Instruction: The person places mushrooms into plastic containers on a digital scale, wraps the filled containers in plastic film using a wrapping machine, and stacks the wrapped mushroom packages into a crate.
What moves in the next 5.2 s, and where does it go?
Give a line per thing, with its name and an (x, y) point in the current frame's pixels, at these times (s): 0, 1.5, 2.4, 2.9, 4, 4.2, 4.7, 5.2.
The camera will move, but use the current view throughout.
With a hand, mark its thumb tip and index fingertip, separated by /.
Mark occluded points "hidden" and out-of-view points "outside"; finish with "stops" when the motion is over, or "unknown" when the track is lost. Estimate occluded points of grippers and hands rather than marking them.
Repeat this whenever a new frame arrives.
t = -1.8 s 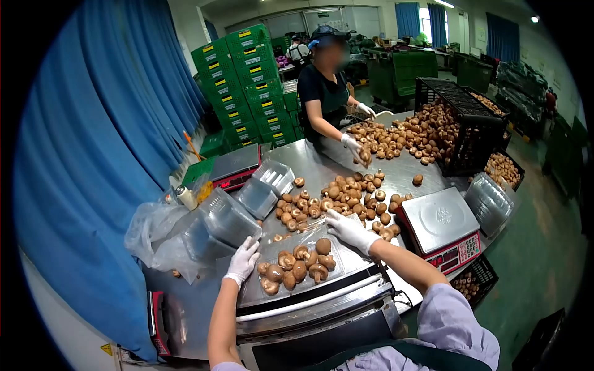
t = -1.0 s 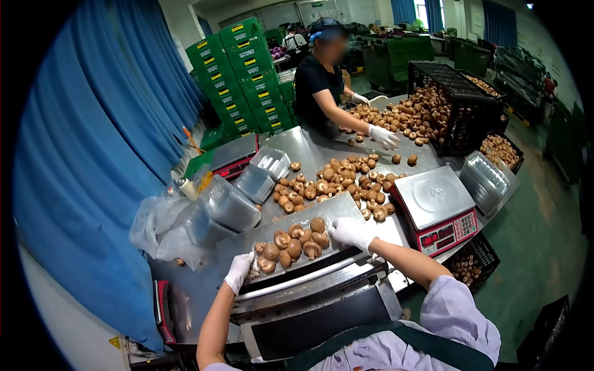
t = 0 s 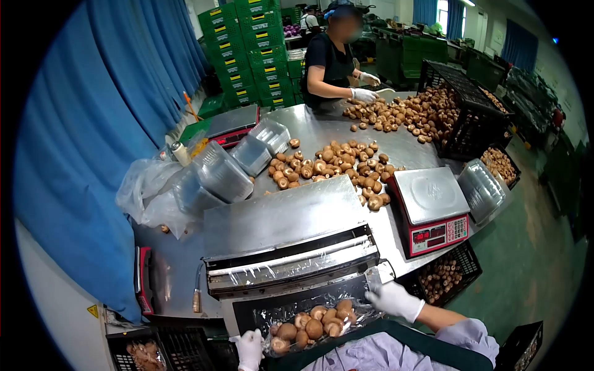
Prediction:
clear tray of mushrooms: (311, 327) (315, 343) (170, 363) hidden hidden hidden hidden hidden
clear plastic tray: hidden hidden hidden hidden (483, 184) (464, 189) (428, 205) (428, 205)
sheet of plastic film: (311, 320) (314, 340) (170, 363) hidden hidden hidden hidden hidden
left hand: (258, 331)/(261, 340) (294, 356)/(278, 348) (166, 365)/outside (147, 333)/(143, 336) (400, 217)/(401, 218) (372, 221)/(367, 225) (357, 193)/(356, 199) (344, 181)/(356, 180)
right hand: (365, 295)/(371, 293) (301, 344)/(296, 348) (278, 323)/(273, 324) (321, 290)/(314, 285) (495, 191)/(495, 188) (477, 191)/(477, 188) (416, 147)/(410, 150) (365, 153)/(356, 159)

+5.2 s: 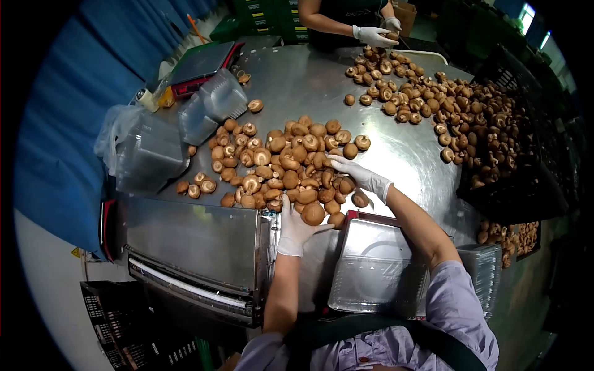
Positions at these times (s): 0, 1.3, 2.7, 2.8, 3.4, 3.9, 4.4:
clear plastic tray: (376, 283) (376, 283) (392, 288) stops
handful of brown mushrooms: (320, 197) (394, 285) (397, 292) (397, 292) (403, 296) (409, 306) (394, 290)
brown mushroom: hidden hidden (416, 257) (416, 257) (416, 248) (455, 241) hidden
brown mushroom: hidden hidden hidden hidden (338, 307) (338, 307) (305, 263)
left hand: (281, 196)/(309, 191) (384, 287)/(377, 260) (351, 312)/(346, 280) (358, 316)/(361, 284) (381, 303)/(392, 284) (394, 316)/(401, 287) (309, 265)/(300, 250)
right hand: (331, 161)/(326, 156) (389, 306)/(418, 274) (417, 312)/(441, 285) (420, 303)/(440, 279) (413, 247)/(415, 229) (426, 304)/(436, 281) (379, 326)/(392, 302)

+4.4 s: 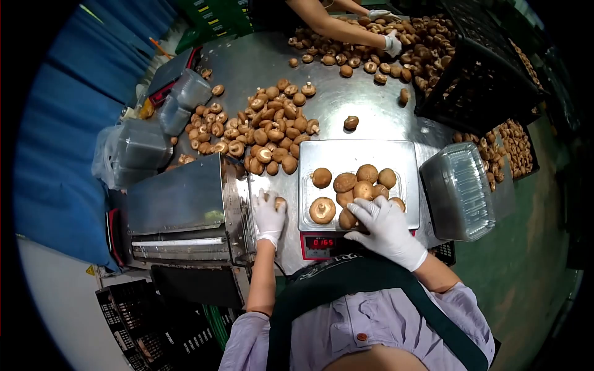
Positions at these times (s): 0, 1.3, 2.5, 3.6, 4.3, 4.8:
clear plastic tray: (355, 198) (355, 198) (168, 210) (120, 232) (168, 208) (164, 208)
handful of brown mushrooms: (355, 196) (357, 193) (169, 208) (120, 231) (168, 207) (163, 207)
sheet of plastic film: hidden hidden hidden (122, 274) (165, 211) (161, 211)
left hand: (283, 205)/(273, 193) (293, 190)/(284, 176) (155, 206)/(154, 198) (110, 288)/(108, 284) (143, 204)/(149, 205) (127, 196)/(134, 198)
right hand: (350, 237)/(352, 204) (421, 192)/(425, 183) (206, 199)/(218, 197) (162, 305)/(160, 304) (182, 190)/(195, 204) (189, 206)/(202, 205)

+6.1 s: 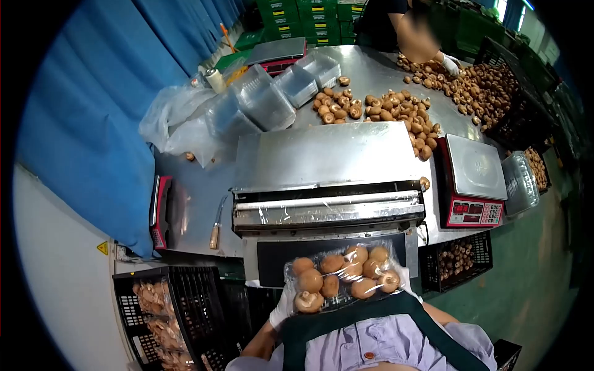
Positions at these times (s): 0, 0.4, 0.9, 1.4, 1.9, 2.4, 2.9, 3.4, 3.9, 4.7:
clear plastic tray: (343, 277) (358, 300) (343, 301) (331, 292) outside outside hidden hidden hidden hidden
clear plastic tray: hidden hidden hidden hidden hidden hidden hidden (528, 178) (523, 177) (472, 165)
handful of brown mushrooms: (343, 277) (358, 304) (344, 304) (330, 292) outside outside hidden hidden hidden hidden
sheet of plastic film: (343, 274) (359, 296) (337, 304) (326, 295) outside outside hidden hidden hidden hidden
left hand: (314, 295)/(315, 281) (325, 304)/(337, 286) (332, 305)/(348, 293) (306, 308)/(289, 286) outside outside (339, 274)/(337, 265) (454, 245)/(453, 240) (451, 209)/(445, 206) (409, 170)/(402, 174)
right hand: (378, 274)/(375, 267) (363, 285)/(357, 283) (346, 343)/(321, 356) (310, 301)/(307, 295) (299, 281)/(300, 283) (296, 283)/(296, 284) (374, 259)/(370, 253) (523, 188)/(527, 185) (524, 188)/(523, 189) (486, 139)/(480, 140)

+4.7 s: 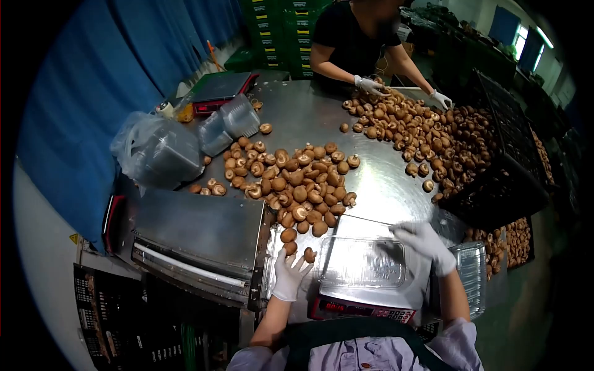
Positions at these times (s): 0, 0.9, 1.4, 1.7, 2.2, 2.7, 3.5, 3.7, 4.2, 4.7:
handful of brown mushrooms: (304, 221) (311, 204) (305, 200) (309, 185) (356, 224) (372, 262) stops
brown mushroom: hidden hidden hidden hidden (292, 276) (292, 276) (292, 276) (299, 274) (318, 268) (330, 261)
left hand: (283, 248)/(288, 246) (290, 196)/(310, 190) (290, 191)/(309, 187) (292, 174)/(315, 170) (345, 216)/(362, 213) (375, 266)/(381, 256) (305, 265)/(304, 252) (297, 281)/(295, 266) (322, 274)/(320, 249) (323, 270)/(321, 250)
right hand: (394, 234)/(393, 229) (310, 184)/(309, 178) (305, 182)/(305, 183) (313, 167)/(313, 167) (377, 212)/(372, 207) (395, 248)/(389, 248) (420, 262)/(418, 256) (433, 268)/(430, 263) (414, 277)/(412, 270) (357, 294)/(362, 278)

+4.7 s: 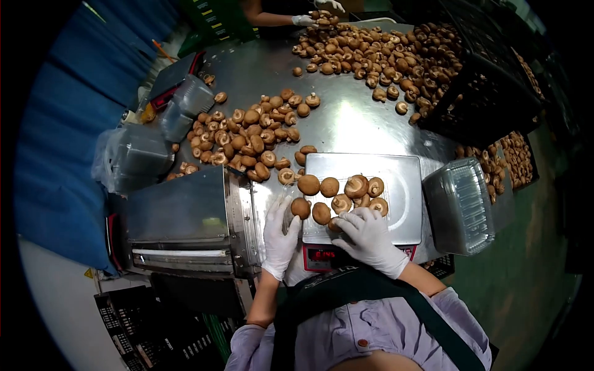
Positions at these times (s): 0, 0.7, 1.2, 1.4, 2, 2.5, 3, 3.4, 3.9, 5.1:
large brown mushroom: hidden (262, 171) (266, 171) (285, 183) (333, 222) stops
small brown mushroom: hidden hidden hidden hidden (365, 144) (365, 144) (365, 144) (365, 144) (359, 144) (324, 197)
left hand: (297, 219)/(288, 199) (289, 184)/(285, 165) (267, 176)/(259, 166) (281, 193)/(272, 172) (322, 227)/(316, 203) (282, 214)/(275, 197) (337, 236)/(332, 185) (342, 232)/(334, 192) (266, 201)/(265, 191) (275, 212)/(272, 201)
right hand: (338, 238)/(338, 219) (430, 266)/(430, 255) (400, 237)/(400, 226) (382, 234)/(382, 216) (335, 233)/(332, 209) (402, 209)/(406, 194) (370, 202)/(378, 175) (361, 197)/(368, 173) (355, 143)/(358, 134) (403, 193)/(405, 185)

